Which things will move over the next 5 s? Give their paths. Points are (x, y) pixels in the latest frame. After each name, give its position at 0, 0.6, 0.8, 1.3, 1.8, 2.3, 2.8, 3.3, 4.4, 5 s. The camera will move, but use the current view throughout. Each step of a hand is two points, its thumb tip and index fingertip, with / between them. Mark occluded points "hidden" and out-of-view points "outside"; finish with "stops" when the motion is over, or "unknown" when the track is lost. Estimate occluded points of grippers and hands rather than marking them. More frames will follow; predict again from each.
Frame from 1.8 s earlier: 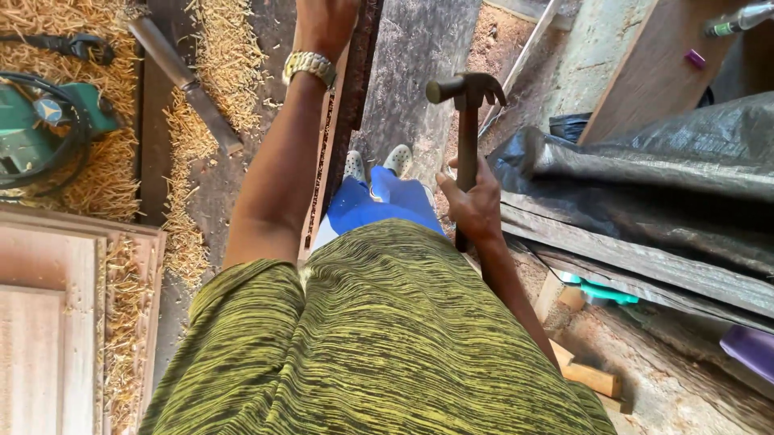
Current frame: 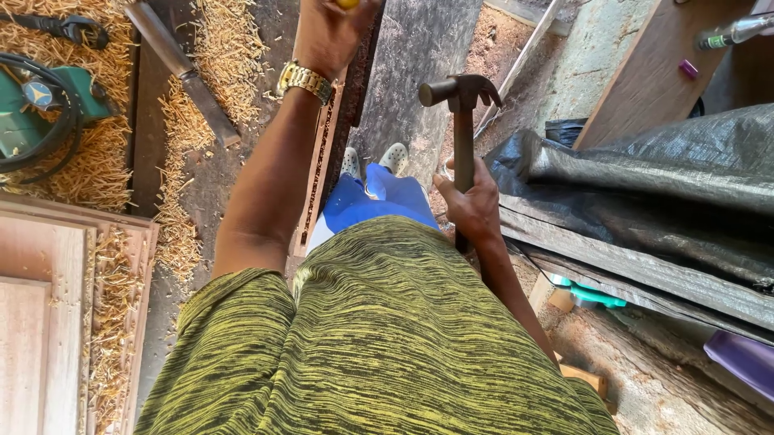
claw hammer with wooden handle: (463, 143) (465, 131) (469, 107) (499, 67) (446, 55) (509, 37) (419, 74) (666, 92) (405, 76) (402, 78)
yellow-handled chisel: (347, 4) (382, 11) (373, 12) (363, 11) (369, 17) (370, 32) (379, 39) (367, 42) (368, 50) (367, 50)
left hand: outside (409, 14)/outside (406, 13)/outside (396, 16)/outside (398, 15)/(375, 13) (398, 25)/(375, 32) (401, 44)/(388, 27) (394, 39)/(375, 47) (384, 59)/(372, 36) (386, 50)/(373, 42)
right hand: (437, 178)/(451, 165) (438, 167)/(453, 155) (438, 152)/(454, 137) (448, 108)/(473, 88) (415, 95)/(440, 71) (445, 91)/(473, 62) (407, 128)/(432, 100) (505, 71)/(542, 63) (409, 130)/(430, 103) (411, 120)/(423, 101)

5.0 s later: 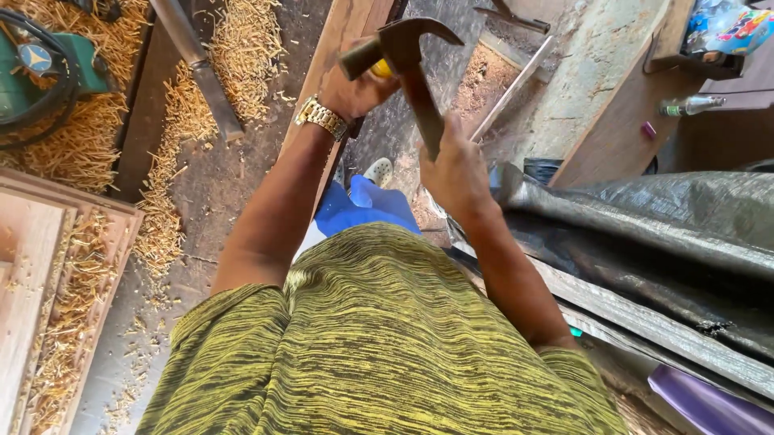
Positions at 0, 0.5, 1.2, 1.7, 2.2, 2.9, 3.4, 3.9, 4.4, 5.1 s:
claw hammer with wooden handle: (422, 103) (524, 102) (473, 11) (392, 44) (495, 63) (440, 130) (322, 136) (339, 147) (397, 184) (341, 214)
yellow-handled chisel: (382, 69) (385, 60) (430, 37) (430, 37) (430, 37) (430, 37) (430, 37) (430, 37) (373, 130) (354, 134)
left hand: (408, 74)/(397, 64) (404, 60)/(382, 68) (353, 143)/(347, 129) outside outside (343, 359)/(328, 361) (327, 400)/(331, 393) (210, 306)/(186, 295) (338, 198)/(324, 188) (326, 191)/(316, 184)
right hand: (425, 143)/(439, 127) (462, 115)/(490, 100) (462, 62)/(470, 43) (439, 79)/(440, 61) (530, 118)/(529, 104) (461, 161)/(461, 150) (333, 163)/(344, 146) (347, 179)/(354, 164) (371, 207)/(385, 197) (333, 248)/(345, 238)

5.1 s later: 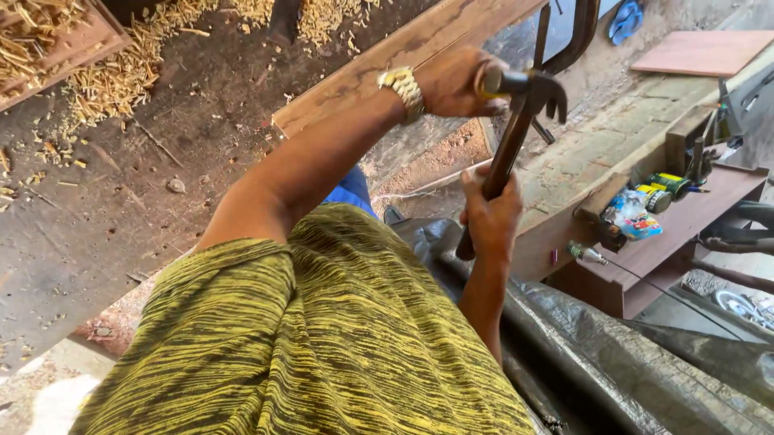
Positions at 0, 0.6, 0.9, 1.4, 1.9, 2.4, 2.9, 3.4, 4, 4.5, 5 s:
claw hammer with wooden handle: (509, 147) (490, 181) (494, 181) (496, 186) (494, 184) (495, 181) (534, 166) (689, 217) (574, 144) (523, 132) (608, 155)
yellow-handled chisel: (486, 85) (448, 50) (488, 34) (484, 27) (487, 26) (502, 68) (496, 51) (494, 61) (487, 67) (487, 73) (442, 37)
left hand: (502, 112)/(492, 97) (492, 71)/(473, 51) (527, 61)/(498, 50) (523, 46)/(504, 33) (527, 44)/(505, 33) (528, 90)/(521, 72) (528, 73)/(511, 57) (522, 82)/(506, 68) (514, 87)/(502, 75) (512, 97)/(504, 84) (504, 85)/(482, 74)
right hand: (464, 176)/(480, 175) (450, 195)/(459, 196) (451, 194)/(464, 195) (454, 197)/(466, 197) (453, 196)/(465, 198) (452, 193)/(463, 194) (482, 174)/(497, 176) (604, 188)/(623, 196) (511, 165)/(533, 166) (495, 167)/(510, 164) (551, 176)/(587, 184)

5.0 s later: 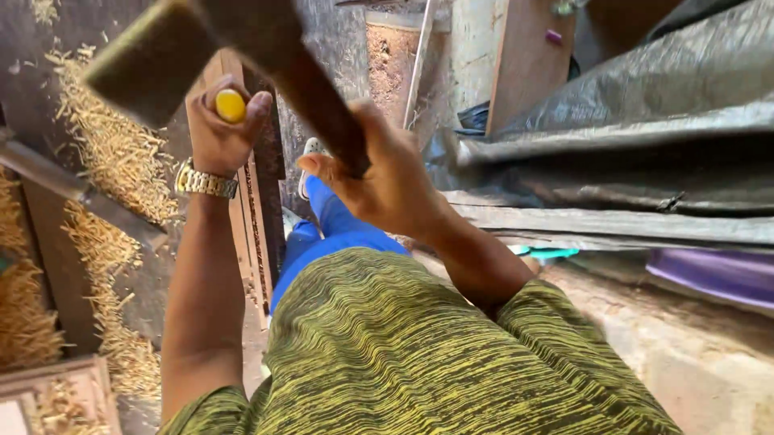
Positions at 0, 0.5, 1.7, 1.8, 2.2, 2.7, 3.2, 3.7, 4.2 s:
claw hammer with wooden handle: (308, 94) (281, 142) (280, 154) (273, 149) (323, 144) (419, 203) (388, 158) (377, 166) (379, 160)
yellow-handled chisel: (230, 105) (222, 125) (210, 132) (209, 133) (202, 141) (254, 107) (279, 122) hidden hidden
left hand: (266, 96)/(248, 114) (264, 113)/(259, 123) (257, 122)/(250, 127) (251, 122)/(242, 131) (238, 129)/(227, 132) (284, 102)/(276, 92) (317, 118)/(295, 97) (354, 102)/(334, 80) (346, 84)/(326, 62)
right hand: (306, 162)/(332, 127) (304, 186)/(320, 163) (301, 181)/(313, 160) (308, 186)/(312, 154) (333, 183)/(343, 165) (422, 220)/(422, 222) (381, 176)/(391, 176) (372, 186)/(379, 185) (373, 180)/(382, 177)

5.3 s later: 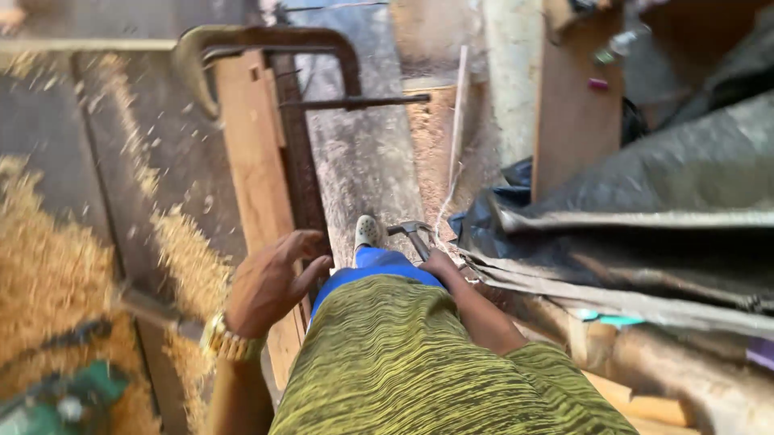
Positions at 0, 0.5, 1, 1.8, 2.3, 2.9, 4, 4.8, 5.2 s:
left hand: (328, 260)/(317, 235) (327, 259)/(317, 231) (323, 261)/(313, 235) (519, 129)/(570, 59) (337, 241)/(339, 203) (303, 232)/(296, 201) (286, 217)/(278, 190) (324, 225)/(318, 194) (324, 229)/(318, 199)
right hand: (419, 269)/(431, 259) (415, 270)/(423, 265) (415, 269)/(421, 262) (410, 272)/(419, 265) (408, 267)/(414, 266) (409, 263)/(415, 256) (412, 260)/(419, 262) (411, 261)/(421, 256) (409, 262)/(421, 256)

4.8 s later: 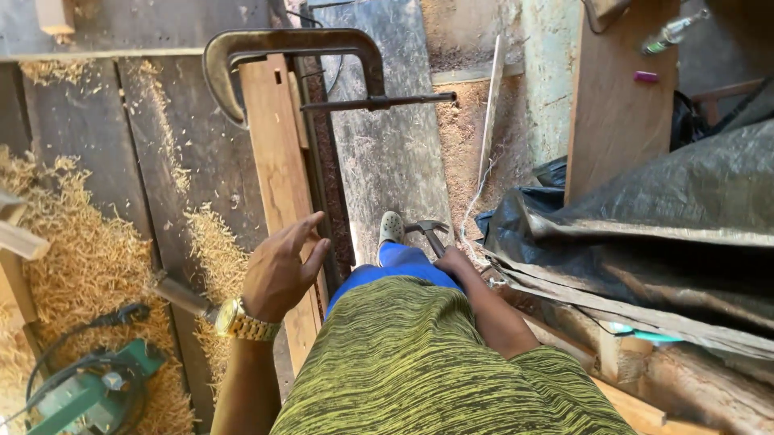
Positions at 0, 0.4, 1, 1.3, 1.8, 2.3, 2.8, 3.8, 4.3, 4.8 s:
claw hammer with wooden handle: (435, 244) (435, 246) (433, 247) (434, 248) (433, 248) (433, 247) (433, 249) (445, 234) (708, 91) (722, 133)
yellow-handled chisel: (307, 283) (307, 283) (307, 283) (307, 283) (307, 283) (307, 283) (307, 283) (289, 297) (288, 281) (298, 277)
left hand: (325, 242)/(318, 212) (325, 246)/(319, 217) (325, 245)/(318, 215) (330, 239)/(324, 208) (324, 246)/(318, 217) (322, 244)/(317, 215) (321, 246)/(315, 217) (310, 290)/(311, 298) (311, 269)/(306, 278) (320, 265)/(314, 274)
right hand: (434, 266)/(445, 259) (433, 267)/(445, 259) (431, 268)/(443, 262) (431, 267)/(441, 263) (432, 269)/(440, 264) (432, 266)/(439, 262) (433, 268)/(440, 264) (431, 249)/(440, 250) (698, 61)/(676, 64) outside/(766, 86)

